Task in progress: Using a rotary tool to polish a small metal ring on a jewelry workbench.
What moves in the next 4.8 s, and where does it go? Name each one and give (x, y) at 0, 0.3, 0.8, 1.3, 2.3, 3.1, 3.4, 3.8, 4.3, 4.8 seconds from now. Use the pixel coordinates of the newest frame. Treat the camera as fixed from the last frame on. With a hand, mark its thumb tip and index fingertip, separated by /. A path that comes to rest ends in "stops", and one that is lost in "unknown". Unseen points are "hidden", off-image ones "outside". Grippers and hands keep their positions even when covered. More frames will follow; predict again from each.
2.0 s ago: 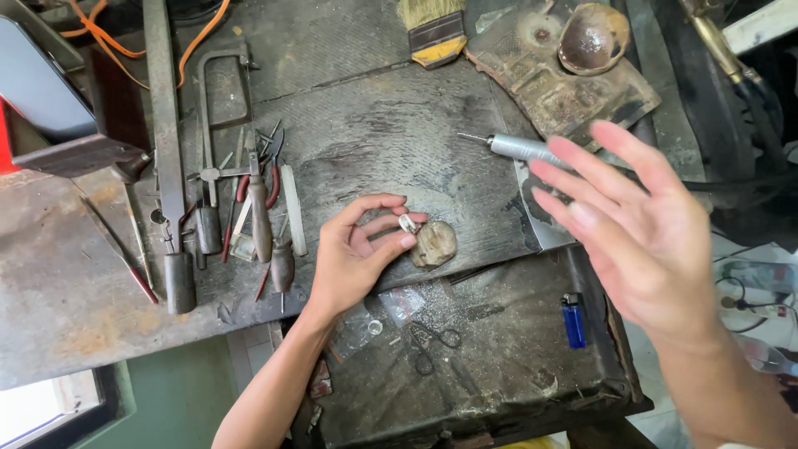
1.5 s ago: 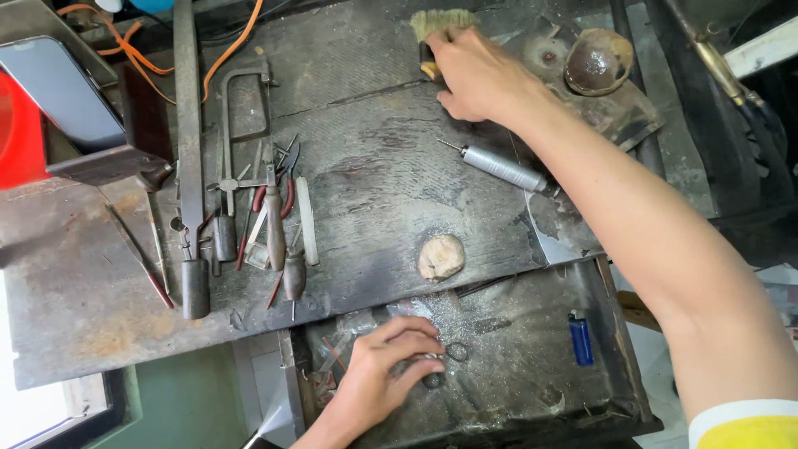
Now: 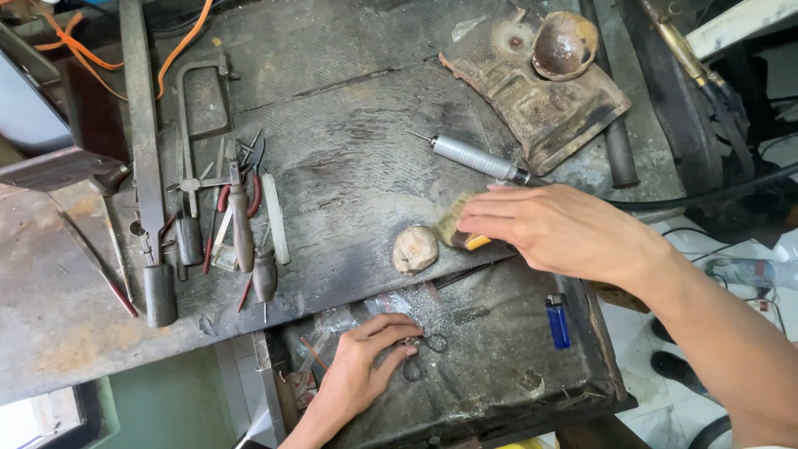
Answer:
small silver ring: (413, 340) (413, 339) (412, 342) (411, 342) (372, 342) (357, 349) (354, 344) (353, 336) (365, 317) (386, 259)
yellow-handled flat brush: (464, 223) (476, 224) (476, 271) (448, 317) (384, 273) (348, 243) (346, 262) (371, 323) (425, 166) (402, 69)
left hand: (413, 346)/(422, 334) (409, 343)/(421, 331) (419, 352)/(418, 339) (401, 336)/(408, 342) (372, 348)/(374, 334) (360, 357)/(359, 343) (349, 349)/(353, 335) (361, 345)/(357, 327) (369, 327)/(358, 328) (394, 272)/(377, 260)
right hand: (524, 224)/(460, 220) (515, 246)/(478, 220) (506, 283)/(483, 271) (453, 320)/(460, 305) (407, 283)/(383, 287) (400, 273)/(324, 234) (404, 296)/(321, 263) (437, 345)/(346, 327) (435, 174)/(445, 121) (441, 143)/(452, 117)

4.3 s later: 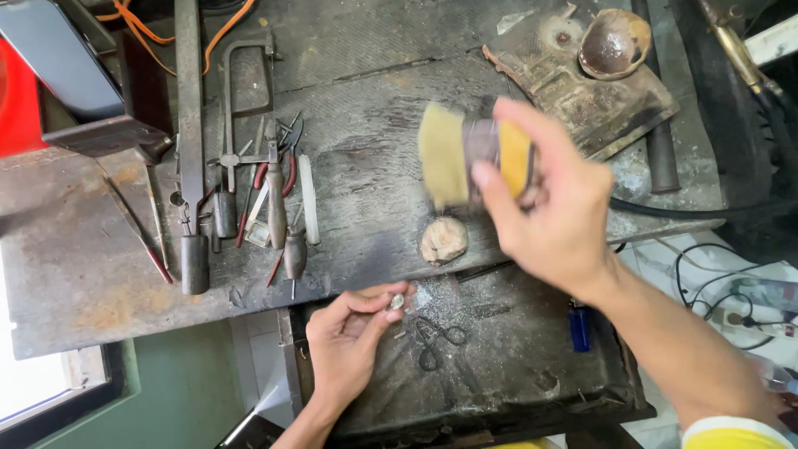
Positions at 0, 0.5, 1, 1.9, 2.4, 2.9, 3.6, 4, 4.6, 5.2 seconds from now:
small silver ring: (397, 302) (422, 247) (433, 242) (451, 207) stops
silver rotary tool handpiece: (508, 153) (508, 153) (530, 151) (548, 208) (542, 213) (539, 211) (538, 210) (538, 211) (543, 221) (543, 224)
yellow-handled flat brush: (475, 155) (451, 62) stops
left hand: (399, 313)/(389, 312) (429, 259)/(413, 247) (446, 260)/(419, 234) (453, 220)/(446, 209) (448, 215)/(446, 211) (448, 215)/(446, 212) (446, 215)/(446, 212) (447, 214)/(446, 212) (451, 219)/(448, 212) (452, 219)/(450, 212)
right hand: (483, 164)/(500, 110) (484, 136)/(496, 110) (527, 166)/(544, 138) (535, 204)/(567, 193) (527, 207)/(558, 195) (524, 207)/(556, 196) (523, 204)/(552, 193) (522, 204)/(554, 194) (515, 212)/(567, 206) (516, 218)/(565, 213)

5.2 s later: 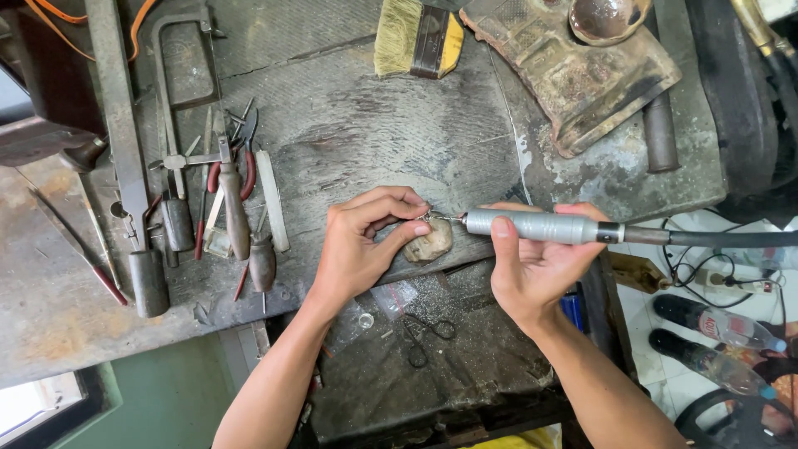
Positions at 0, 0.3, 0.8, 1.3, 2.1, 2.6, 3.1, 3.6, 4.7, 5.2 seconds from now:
silver rotary tool handpiece: (530, 226) (530, 228) (514, 232) (519, 233) (544, 231) (551, 233) (555, 236) (552, 233) (536, 230) (528, 232)
left hand: (428, 225)/(425, 217) (424, 222)/(424, 216) (423, 223)/(424, 215) (424, 226)/(424, 215) (417, 223)/(422, 208) (412, 202)/(431, 195) (417, 202)/(438, 192) (415, 200)/(436, 190) (416, 222)/(416, 218) (414, 223)/(421, 211)
right hand: (499, 222)/(554, 215) (499, 225)/(556, 216) (464, 229)/(517, 209) (468, 229)/(513, 213) (508, 228)/(548, 211) (524, 234)/(569, 221) (531, 236)/(575, 223) (528, 234)/(572, 220) (518, 236)/(556, 225) (505, 239)/(547, 227)

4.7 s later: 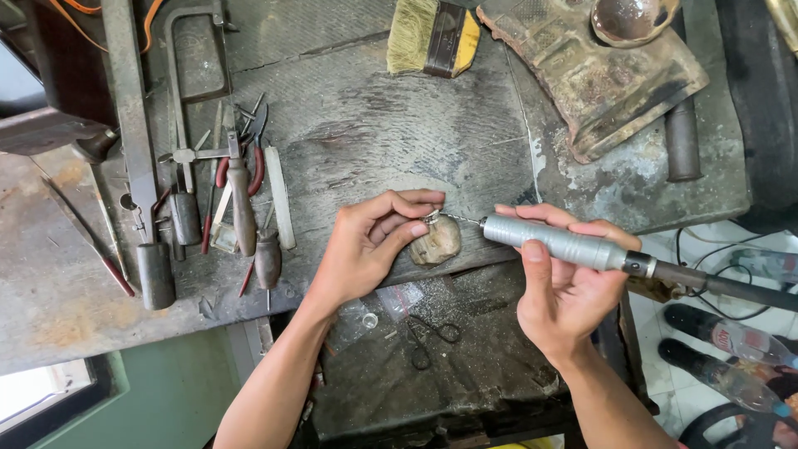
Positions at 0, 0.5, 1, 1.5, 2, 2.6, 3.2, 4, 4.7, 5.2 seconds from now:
silver rotary tool handpiece: (552, 241) (544, 243) (540, 242) (540, 242) (535, 243) stops
right hand: (533, 246)/(574, 237) (519, 249)/(564, 238) (518, 247)/(562, 237) (519, 246)/(562, 234) (505, 249)/(547, 229) (498, 247)/(537, 225) (509, 247)/(557, 233) (507, 246)/(551, 228) (508, 245)/(552, 230) (500, 242)/(539, 222)

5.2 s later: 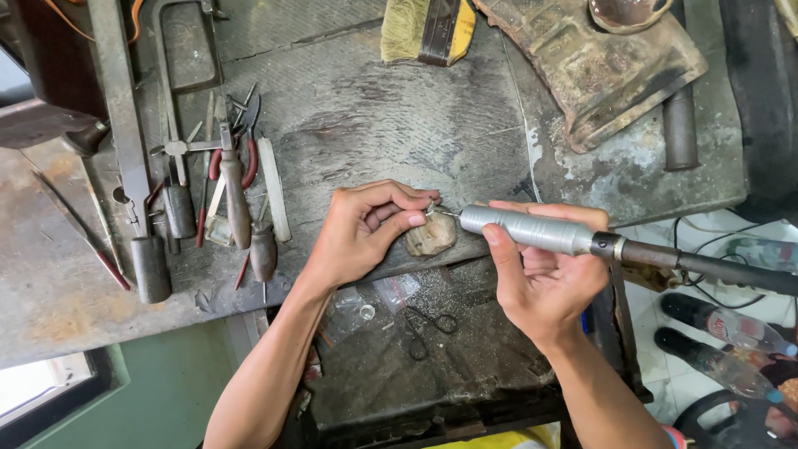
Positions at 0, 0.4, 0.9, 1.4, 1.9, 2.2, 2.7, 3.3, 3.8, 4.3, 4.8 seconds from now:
right hand: (493, 230)/(531, 209) (495, 228)/(532, 209) (494, 228)/(531, 210) (501, 229)/(541, 211) (506, 245)/(544, 230) (499, 240)/(536, 228) (490, 238)/(529, 224) (485, 235)/(522, 214) (509, 236)/(552, 220) (499, 237)/(539, 224) (483, 237)/(525, 221)

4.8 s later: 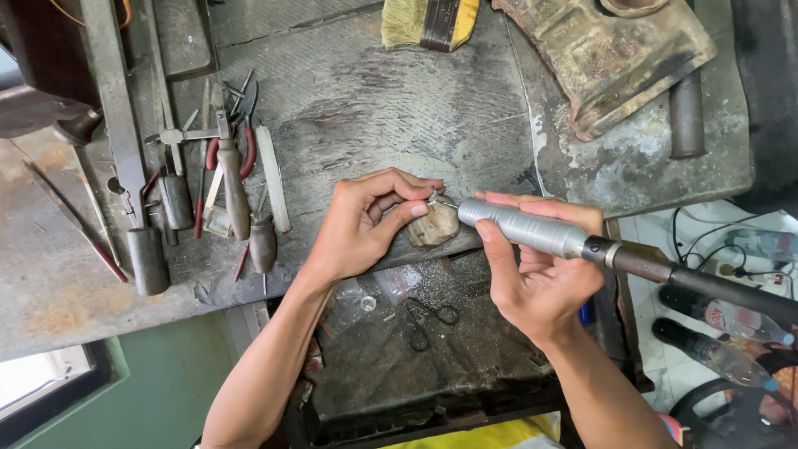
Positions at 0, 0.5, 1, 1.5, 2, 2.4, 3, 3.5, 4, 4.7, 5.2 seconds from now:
silver rotary tool handpiece: (522, 226) (521, 224) (523, 223) (538, 217) (530, 217) (524, 220) (524, 223) (526, 223) (574, 221) (533, 227) (524, 226)
right hand: (487, 225)/(530, 208) (482, 224)/(525, 205) (485, 225)/(528, 204) (503, 218)/(541, 197) (498, 219)/(538, 197) (483, 222)/(523, 200) (480, 224)/(523, 202) (480, 225)/(515, 203) (543, 223)/(591, 216) (505, 230)/(550, 218) (483, 228)/(517, 206)

